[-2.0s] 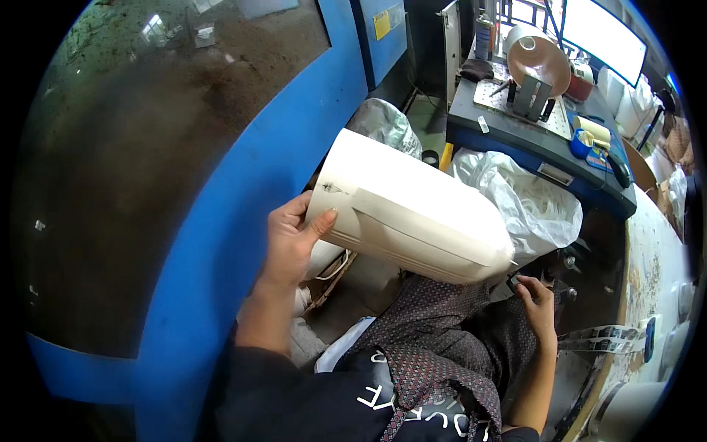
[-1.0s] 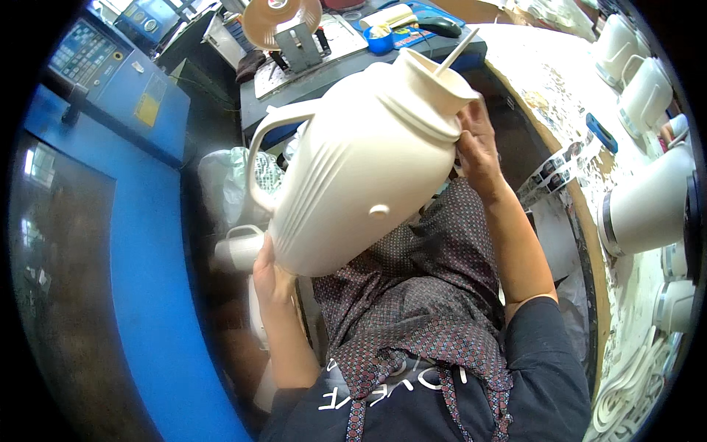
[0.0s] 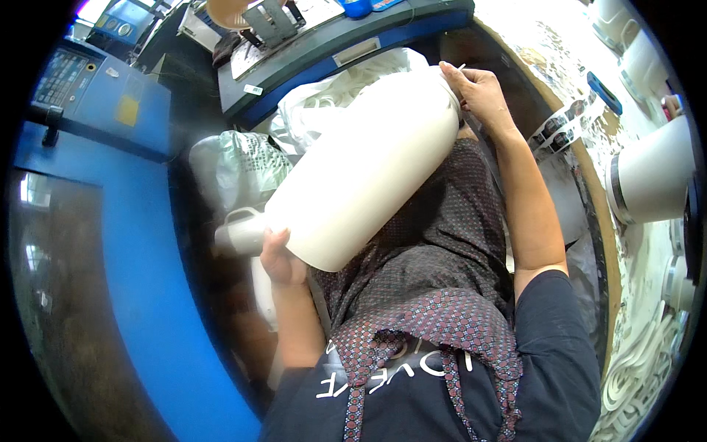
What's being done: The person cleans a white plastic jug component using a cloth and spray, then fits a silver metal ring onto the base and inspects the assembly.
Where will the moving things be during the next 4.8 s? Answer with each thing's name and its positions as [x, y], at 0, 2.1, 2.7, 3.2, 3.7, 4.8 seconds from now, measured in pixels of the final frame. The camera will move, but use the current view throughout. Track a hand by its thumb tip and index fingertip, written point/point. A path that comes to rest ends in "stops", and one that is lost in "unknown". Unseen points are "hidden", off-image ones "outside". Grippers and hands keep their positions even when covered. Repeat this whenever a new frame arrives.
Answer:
white plastic jug shell: hidden hidden [229, 362] [213, 354] [199, 335] [210, 256]
left hand: [280, 232]/[287, 197] [292, 206]/[298, 218] [256, 337]/[246, 331] [234, 366]/[218, 364] [207, 336]/[197, 331] [243, 282]/[242, 281]
right hand: [443, 65]/[448, 87] [428, 22]/[427, 26] [425, 171]/[425, 165] [421, 185]/[414, 179] [444, 196]/[444, 196] [402, 205]/[395, 199]

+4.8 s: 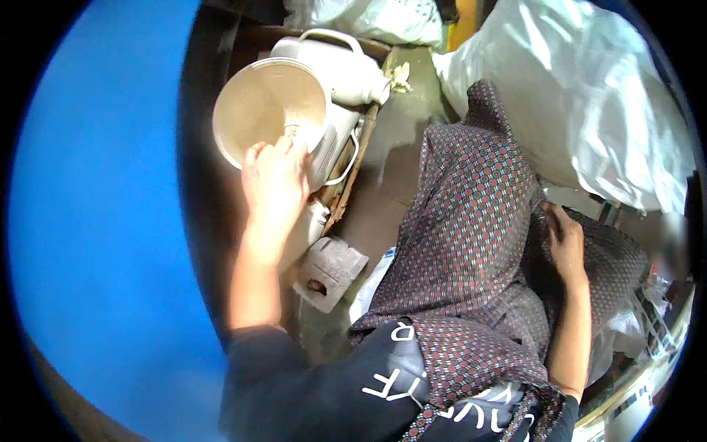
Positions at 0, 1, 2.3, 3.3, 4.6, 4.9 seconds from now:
white plastic jug shell: [272, 113] [512, 226] [500, 204] [570, 168] [560, 236] [560, 239]
left hand: [302, 160]/[301, 157] [437, 273]/[450, 254] [435, 264]/[448, 257] [452, 230]/[387, 168] [451, 272]/[442, 189] [455, 276]/[440, 195]
right hand: [553, 220]/[552, 206] [549, 267]/[571, 249] [525, 257]/[564, 243] [565, 266]/[556, 257] [559, 288]/[547, 293] [559, 290]/[553, 301]

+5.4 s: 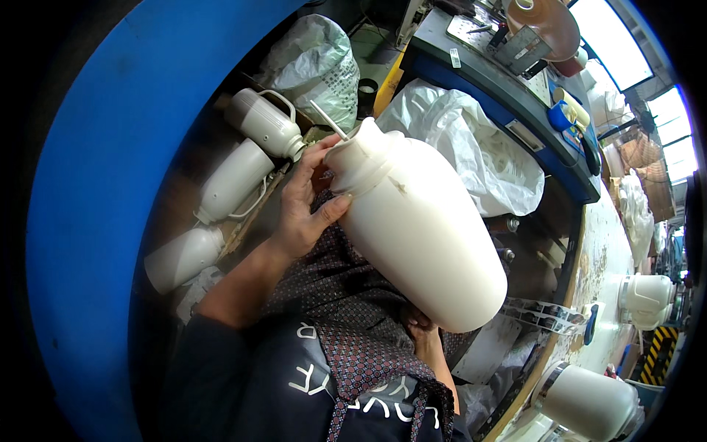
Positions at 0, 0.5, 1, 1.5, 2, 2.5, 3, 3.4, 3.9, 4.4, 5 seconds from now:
white plastic jug shell: [418, 227] [410, 225] [417, 228] [419, 228] [423, 233] [423, 211] [420, 212] [448, 229] [585, 281] hidden hidden
left hand: [348, 200]/[341, 149] [342, 184]/[332, 134] [345, 188]/[326, 133] [349, 201]/[331, 133] [341, 176]/[322, 139] [356, 227]/[368, 205] [358, 224]/[369, 208] [379, 247]/[384, 192] [369, 215]/[375, 187] [383, 217]/[381, 202] [198, 202]/[197, 184]
right hand: [435, 293]/[425, 300] [428, 288]/[414, 288] [426, 287]/[415, 281] [432, 284]/[422, 283] [438, 289]/[438, 277] [445, 274]/[476, 260] [445, 276]/[475, 262] [464, 289]/[479, 275] [550, 306]/[547, 296] unknown

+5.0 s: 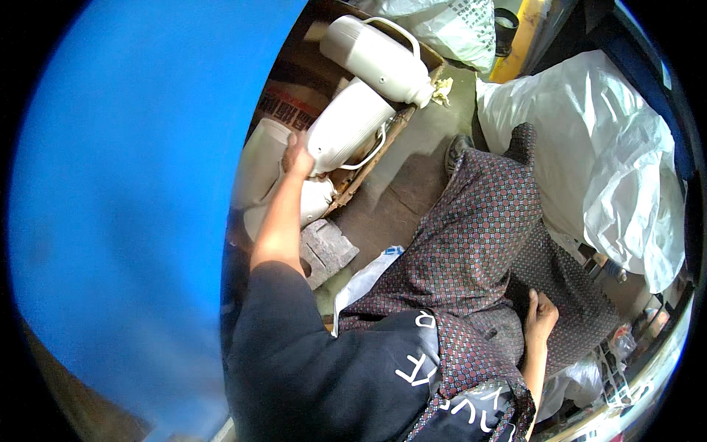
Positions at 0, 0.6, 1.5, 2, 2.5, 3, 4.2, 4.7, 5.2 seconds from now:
white plastic jug shell: [261, 161] [297, 144] [549, 277] [544, 265] [549, 246] [549, 233] stops
crumpled yellowish cloth: hidden hidden hidden hidden hidden hidden hidden [669, 296] [620, 310]
left hand: [301, 153]/[298, 133] [302, 186]/[293, 175] [611, 154]/[608, 159] [635, 216]/[621, 219] [629, 185]/[614, 185] [632, 139]/[635, 120] unknown
right hand: [532, 291]/[537, 307] [535, 280]/[537, 293] [533, 341]/[534, 353] [511, 344]/[521, 349] [638, 326]/[650, 323] unknown

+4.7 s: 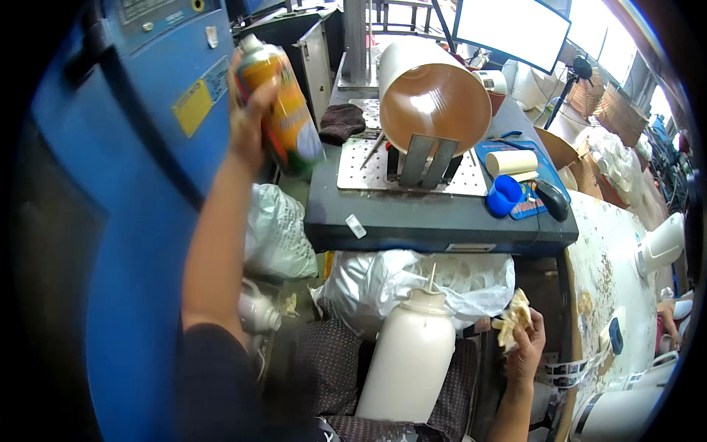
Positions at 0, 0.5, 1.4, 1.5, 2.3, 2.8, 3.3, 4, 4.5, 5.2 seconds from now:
orange aerosol spray can: [278, 107] [325, 435] [368, 416] [383, 407] [392, 408] [382, 401] outside [366, 419] [366, 416] [354, 416]
crumpled yellowish cloth: [513, 320] [397, 402] [395, 419] [397, 417] [412, 406] [422, 399] [400, 398] [399, 369] [389, 374] [385, 373]
left hand: [276, 88]/[260, 58] outside/[333, 363] [399, 431]/[355, 388] [411, 427]/[362, 383] outside/[371, 380] [396, 419]/[358, 375] outside/[364, 386] [379, 410]/[383, 373] [376, 410]/[389, 382] [364, 411]/[379, 384]
right hand: [518, 328]/[525, 310] [406, 405]/[409, 385] [379, 441]/[405, 409] [369, 437]/[396, 404] outside/[399, 404] [380, 431]/[421, 408] [421, 401]/[415, 390] [418, 370]/[414, 366] [409, 375]/[402, 362] [404, 374]/[397, 361]

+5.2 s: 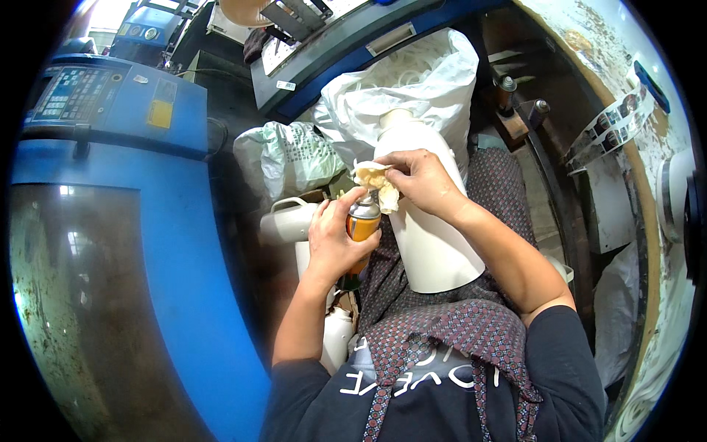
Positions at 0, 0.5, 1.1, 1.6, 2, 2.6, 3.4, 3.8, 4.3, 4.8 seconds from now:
white plastic jug shell: [426, 215] [426, 215] [426, 215] [426, 215] [426, 215] [405, 180] [411, 225] [399, 244] [404, 243] [409, 246]
orange aerosol spray can: [359, 236] [254, 139] [220, 53] [239, 34] hidden hidden hidden hidden hidden hidden
crumpled yellowish cloth: [377, 183] [404, 152] [444, 124] [443, 119] [454, 122] [413, 136] [377, 152] [401, 132] [476, 137] [368, 147]
left hand: [374, 232]/[361, 190] [254, 127]/[213, 109] [227, 37]/[181, 49] [240, 20]/[204, 24] [225, 36]/[189, 49] [375, 124]/[380, 114] [394, 108]/[406, 116] [380, 123]/[389, 133] [373, 113]/[401, 113] [380, 121]/[397, 119]
right hand: [390, 174]/[378, 165] [420, 127]/[405, 137] [455, 109]/[455, 109] [454, 108]/[452, 101] [463, 110]/[462, 101] [425, 126]/[424, 121] [397, 150]/[395, 140] [427, 138]/[414, 127] [470, 119]/[460, 109] [408, 165]/[392, 158]

